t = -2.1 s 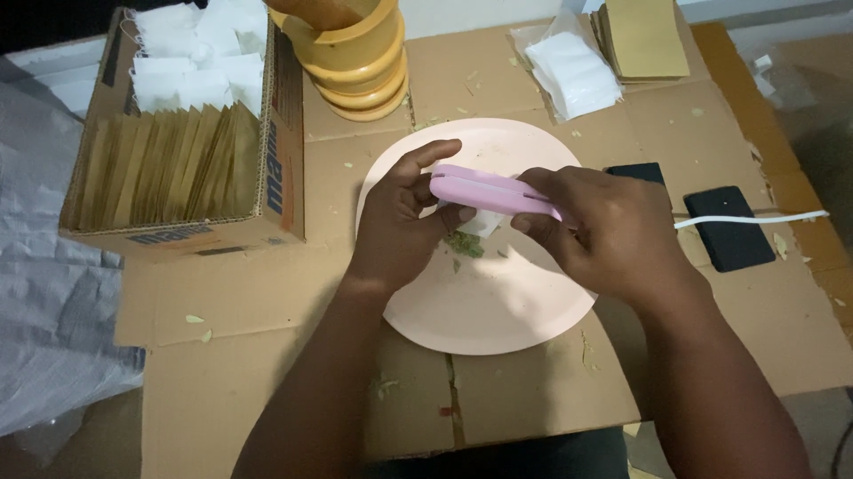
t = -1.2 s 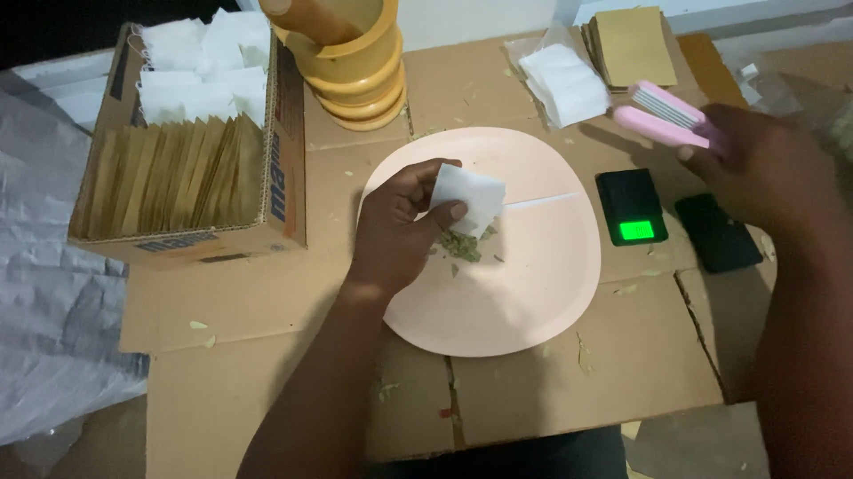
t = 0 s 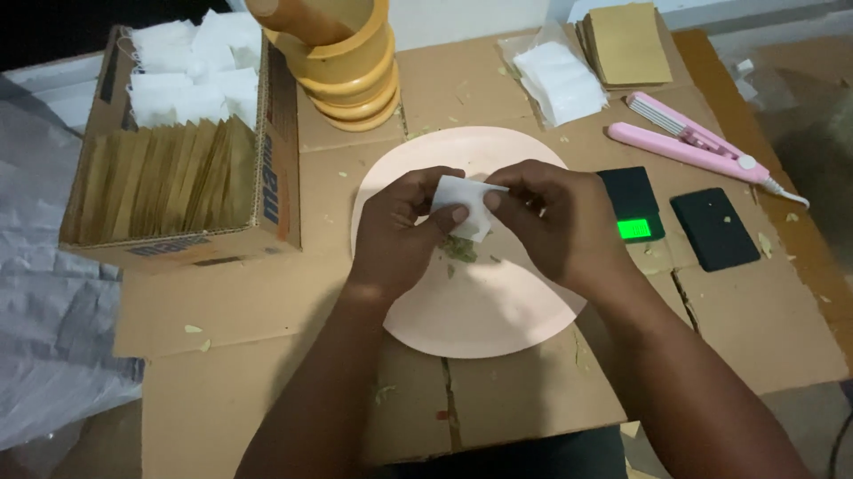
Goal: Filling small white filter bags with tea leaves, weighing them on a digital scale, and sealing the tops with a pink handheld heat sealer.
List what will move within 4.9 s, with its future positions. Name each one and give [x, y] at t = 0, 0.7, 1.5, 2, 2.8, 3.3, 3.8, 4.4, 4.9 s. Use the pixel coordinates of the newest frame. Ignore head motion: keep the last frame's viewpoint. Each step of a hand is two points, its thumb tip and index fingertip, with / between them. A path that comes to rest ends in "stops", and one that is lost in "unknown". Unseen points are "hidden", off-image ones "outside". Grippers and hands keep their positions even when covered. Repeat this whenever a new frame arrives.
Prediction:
filled white filter bag: [468, 208] [438, 270] [384, 334] [391, 329] stops
brown paper envelope: [630, 44] [630, 44] [630, 44] [630, 44] [630, 44] [614, 25] [615, 24] [464, 104] [406, 200]
left hand: [459, 205]/[458, 176] [417, 240]/[422, 237] [372, 309]/[369, 284] [362, 202]/[366, 187] [357, 184]/[360, 176] [357, 188]/[362, 175] [362, 187]/[365, 176] [394, 201]/[366, 158] [418, 216]/[410, 193]
right hand: [494, 195]/[483, 184] [459, 241]/[448, 232] [423, 324]/[411, 305] [544, 183]/[535, 166] [611, 116]/[619, 78] [625, 131]/[631, 52] [626, 118]/[639, 45] [572, 98]/[579, 91] [459, 206]/[464, 183]

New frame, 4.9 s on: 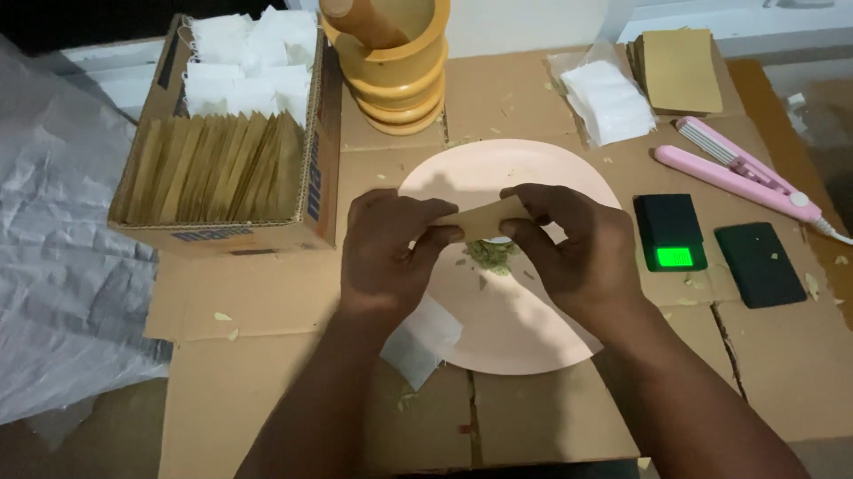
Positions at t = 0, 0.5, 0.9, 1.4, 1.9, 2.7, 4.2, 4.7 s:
brown paper envelope: [481, 220] [484, 228] [480, 237] [478, 234] [472, 229] [469, 220] [463, 222] [467, 227]
left hand: [458, 228]/[453, 204] [472, 236]/[468, 202] [468, 236]/[464, 219] [462, 233]/[457, 216] [453, 222]/[450, 202] [442, 212]/[439, 192] [446, 211]/[440, 188] [453, 221]/[449, 200]
right hand: [502, 222]/[510, 199] [503, 231]/[500, 203] [498, 232]/[499, 207] [500, 229]/[498, 211] [499, 232]/[492, 224] [505, 217]/[504, 201] [492, 232]/[484, 213] [487, 237]/[493, 223]

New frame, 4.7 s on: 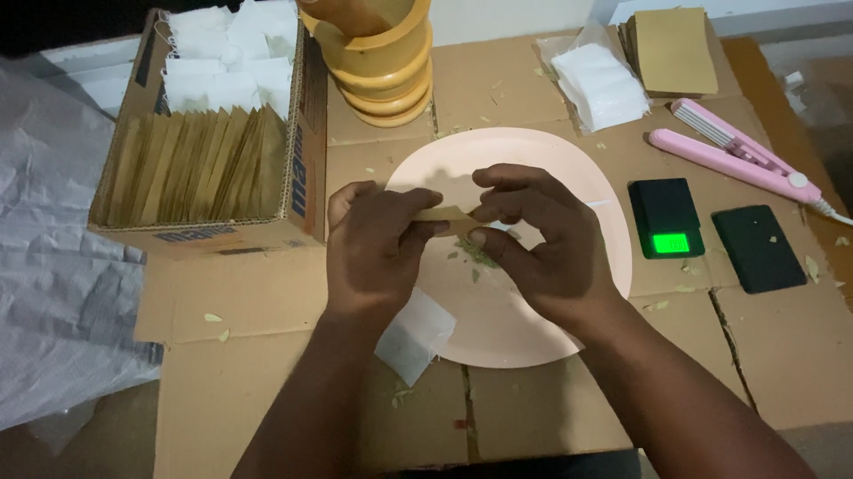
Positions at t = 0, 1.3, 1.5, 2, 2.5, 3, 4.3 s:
brown paper envelope: [449, 220] [460, 216] [458, 216] [462, 219] [464, 227] [464, 254] [450, 248]
left hand: [439, 214]/[435, 193] [429, 213]/[432, 198] [418, 206]/[427, 198] [390, 225]/[422, 189] [405, 240]/[437, 174] [441, 279]/[475, 199] [462, 268]/[464, 198]
right hand: [474, 230]/[479, 215] [488, 232]/[496, 246] [484, 240]/[489, 249] [476, 233]/[502, 238] [517, 221]/[486, 152] [524, 233]/[466, 170] [487, 220]/[493, 251]

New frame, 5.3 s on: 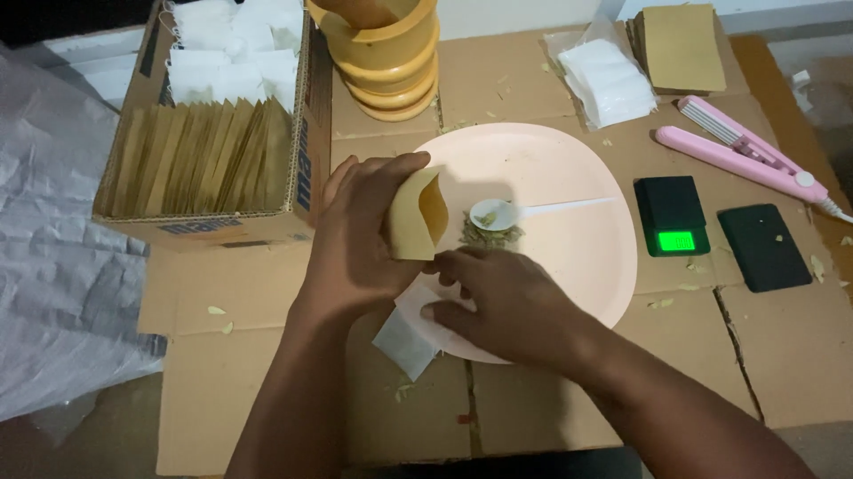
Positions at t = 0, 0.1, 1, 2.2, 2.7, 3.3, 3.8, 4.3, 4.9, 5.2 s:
filled white filter bag: [412, 331] [412, 331] [425, 331] [508, 215] [503, 216] [508, 212] [509, 212] [506, 212] stops
brown paper envelope: [416, 216] [415, 216] [417, 217] [439, 221] [440, 222] [446, 222] [451, 222] [455, 224] stops
left hand: [437, 262]/[424, 164] [419, 250]/[424, 163] [422, 244]/[426, 168] [432, 258]/[438, 164] [441, 251]/[439, 166] [447, 249]/[444, 166] [452, 245]/[447, 165] [457, 251]/[453, 169] [453, 255]/[450, 168] [461, 262]/[454, 167]
right hand: [430, 308]/[433, 275] [420, 327]/[413, 273] [436, 314]/[430, 302] [521, 193]/[531, 192] [512, 195]/[525, 187] [492, 216]/[533, 194] [487, 216]/[522, 193] [484, 219]/[517, 191] [489, 221]/[515, 193] [486, 225]/[515, 198]

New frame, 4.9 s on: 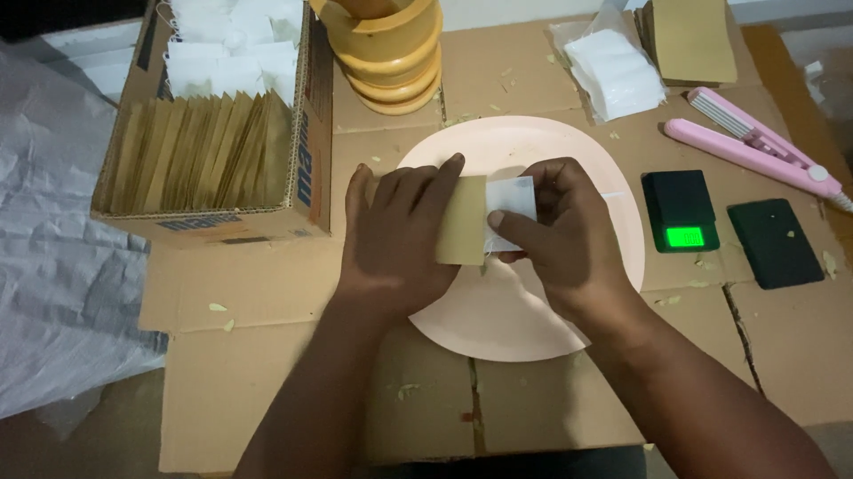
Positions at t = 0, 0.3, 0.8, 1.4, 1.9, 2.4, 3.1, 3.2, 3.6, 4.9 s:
filled white filter bag: [508, 206] [509, 206] [510, 207] [499, 210] [500, 218] [501, 272] [488, 276] [463, 288] [461, 291] [461, 276]
brown paper envelope: [460, 221] [463, 222] [465, 224] [450, 227] [453, 238] [460, 261] [419, 207] [400, 210] [413, 215] [417, 213]
left hand: [457, 251]/[454, 161] [465, 258]/[459, 161] [471, 254]/[465, 165] [468, 258]/[462, 173] [471, 266]/[474, 188] [462, 278]/[493, 229] [375, 203]/[361, 135] [357, 190]/[388, 133] [392, 204]/[398, 140] [392, 187]/[439, 154]
right hand: [494, 216]/[521, 187] [491, 220]/[521, 193] [495, 225]/[518, 193] [476, 258]/[478, 243] [484, 249]/[473, 248] [486, 261]/[490, 275] [476, 224]/[455, 227] [472, 239]/[435, 245] [481, 233]/[435, 215] [483, 228]/[446, 198]

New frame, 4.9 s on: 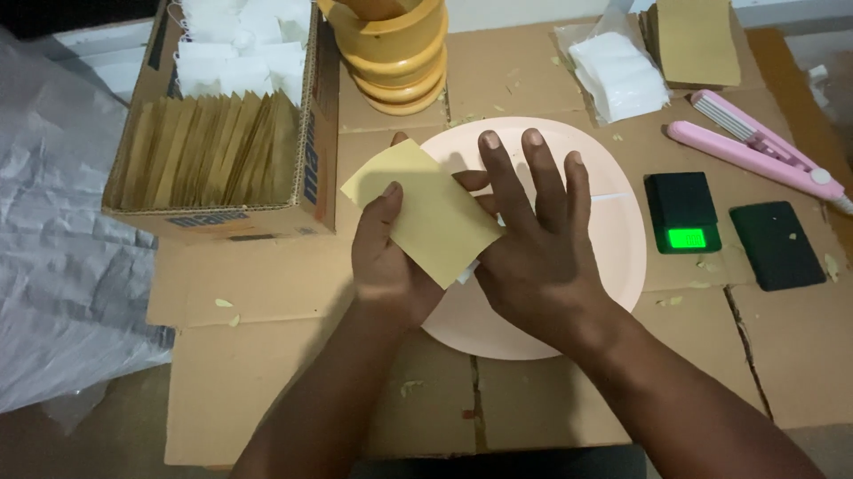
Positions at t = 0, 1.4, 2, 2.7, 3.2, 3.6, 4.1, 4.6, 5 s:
left hand: [400, 185]/[446, 154] [382, 178]/[388, 127] [395, 187]/[386, 137] [386, 201]/[461, 161] [366, 188]/[407, 148] [353, 187]/[446, 169] [340, 191]/[400, 147] [347, 194]/[407, 152] [347, 191]/[411, 148]
right hand: [489, 227]/[453, 196] [473, 229]/[450, 192] [508, 235]/[465, 222] [485, 240]/[449, 217] [475, 242]/[449, 194] [461, 249]/[436, 205] [463, 247]/[442, 193] [459, 248]/[454, 190] [470, 235]/[456, 178]

